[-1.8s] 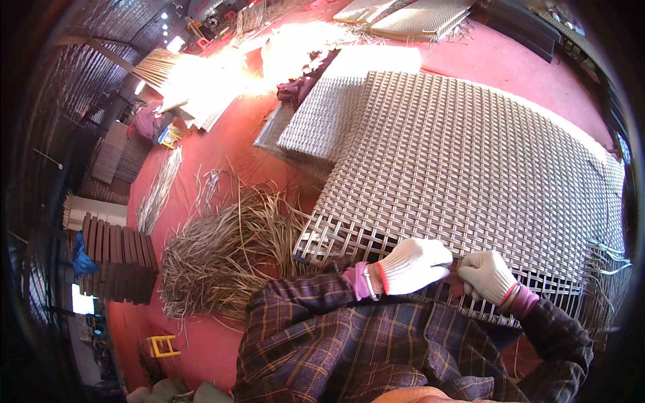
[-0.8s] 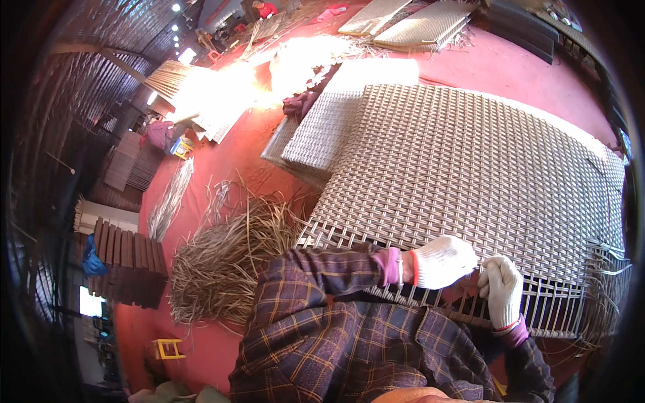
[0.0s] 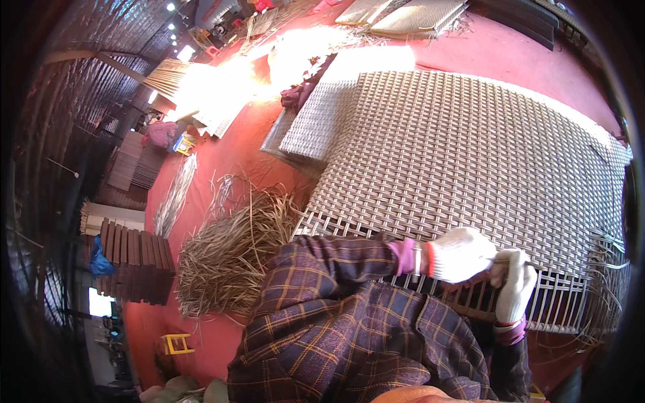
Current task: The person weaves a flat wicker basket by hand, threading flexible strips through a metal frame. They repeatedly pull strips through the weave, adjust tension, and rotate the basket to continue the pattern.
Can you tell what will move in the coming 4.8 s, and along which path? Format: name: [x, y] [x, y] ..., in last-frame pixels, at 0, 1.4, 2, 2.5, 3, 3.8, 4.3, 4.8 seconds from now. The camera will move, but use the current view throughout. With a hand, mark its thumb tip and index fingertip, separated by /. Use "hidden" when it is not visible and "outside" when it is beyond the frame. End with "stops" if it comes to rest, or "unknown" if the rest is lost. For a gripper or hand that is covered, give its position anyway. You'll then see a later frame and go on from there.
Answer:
woven wicker panel on metal frame: [474, 181] [457, 219] [453, 218] [455, 220] [453, 213] [453, 212] [452, 211] [463, 216]
flexible wicker strip: [502, 260] [453, 261] [450, 270] [474, 265] [532, 272] [477, 279] [474, 272] [526, 272]
left hand: [483, 272]/[479, 270] [434, 265]/[435, 261] [430, 269]/[433, 266] [442, 265]/[451, 259] [498, 269]/[503, 265] [452, 283]/[461, 279] [454, 275]/[464, 273] [502, 271]/[512, 265]
right hand: [520, 253]/[499, 260] [467, 275]/[463, 262] [469, 272]/[472, 279] [501, 264]/[497, 264] [550, 275]/[542, 271] [486, 284]/[480, 289] [490, 269]/[488, 280] [554, 274]/[548, 276]

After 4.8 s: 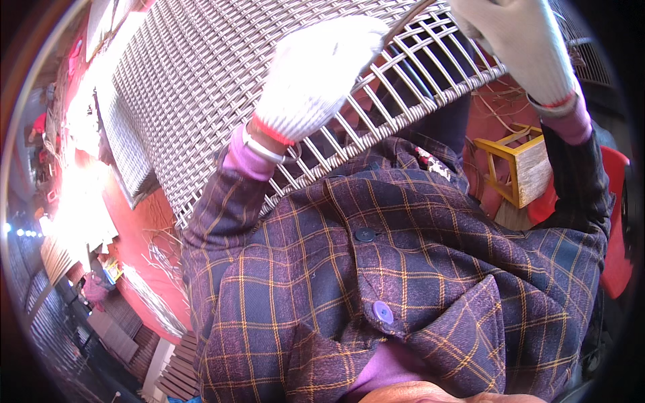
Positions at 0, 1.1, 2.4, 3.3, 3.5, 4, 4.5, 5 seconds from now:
woven wicker panel on metal frame: [232, 60] [239, 50] [238, 27] outside outside outside outside outside
flexible wicker strip: [405, 22] [369, 61] [393, 37] [456, 0] [452, 17] [452, 25] [444, 12] [416, 34]
left hand: [370, 52]/[379, 34] [349, 84]/[353, 76] [386, 48]/[370, 49] [431, 19]/[429, 4] [437, 23]/[434, 10] outside [424, 11]/[408, 18] [403, 40]/[394, 39]
right hand: outside/[447, 2] [399, 59]/[403, 73] [419, 46]/[424, 60] outside [473, 12]/[468, 3] [455, 45]/[449, 27] [446, 33]/[441, 25] [435, 32]/[439, 37]

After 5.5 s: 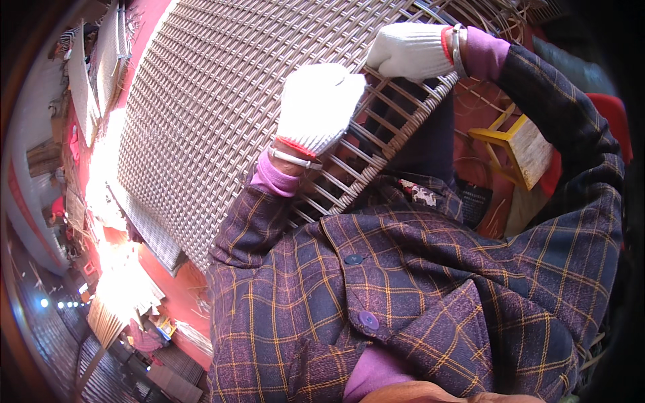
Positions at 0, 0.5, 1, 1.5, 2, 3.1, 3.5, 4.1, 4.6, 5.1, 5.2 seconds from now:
woven wicker panel on metal frame: [224, 91] [224, 82] [230, 67] [229, 66] [229, 64] [244, 32] [256, 10] [241, 26] [235, 35] stops
flexible wicker strip: [367, 81] [391, 32] [384, 39] [391, 42] [389, 41] [416, 13] [427, 12] [413, 5] [404, 30] stops
left hand: [362, 92]/[357, 88] [352, 50]/[355, 43] [370, 56]/[368, 56] [386, 46]/[376, 49] [394, 59]/[377, 62] [402, 22]/[407, 25] outside outside/[404, 2] [397, 37]/[397, 30] [398, 42]/[393, 46] [388, 37]/[393, 40]
right hand: [383, 67]/[391, 69] [427, 8]/[428, 10] [404, 45]/[406, 55] [400, 41]/[407, 54] [401, 35]/[405, 45] [440, 9]/outside [443, 26]/[437, 14] [430, 22]/[422, 16] [418, 16]/[408, 22] [423, 16]/[408, 16] [418, 16]/[404, 14]

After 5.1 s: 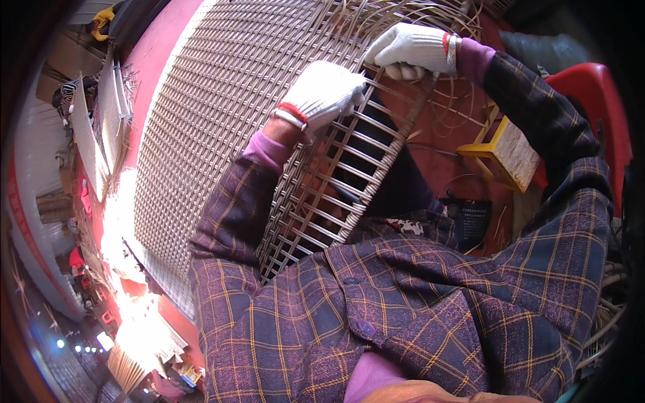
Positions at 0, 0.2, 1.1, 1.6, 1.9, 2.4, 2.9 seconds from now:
woven wicker panel on metal frame: [222, 113] [222, 112] [218, 122] [238, 148] [243, 146] [251, 174] [235, 245]
flexible wicker strip: [369, 79] [367, 74] [358, 67] [351, 96] [353, 92] hidden hidden
left hand: [360, 92]/[357, 96] [352, 88]/[356, 90] [326, 115]/[327, 110] [373, 197]/[389, 168] [370, 200]/[384, 172] [378, 201]/[379, 177] [282, 288]/[285, 299]
right hand: [380, 57]/[369, 59] [376, 58]/[365, 57] [383, 8]/[380, 10] [345, 15]/[350, 22] outside [388, 50]/[373, 42] [286, 231]/[281, 229]

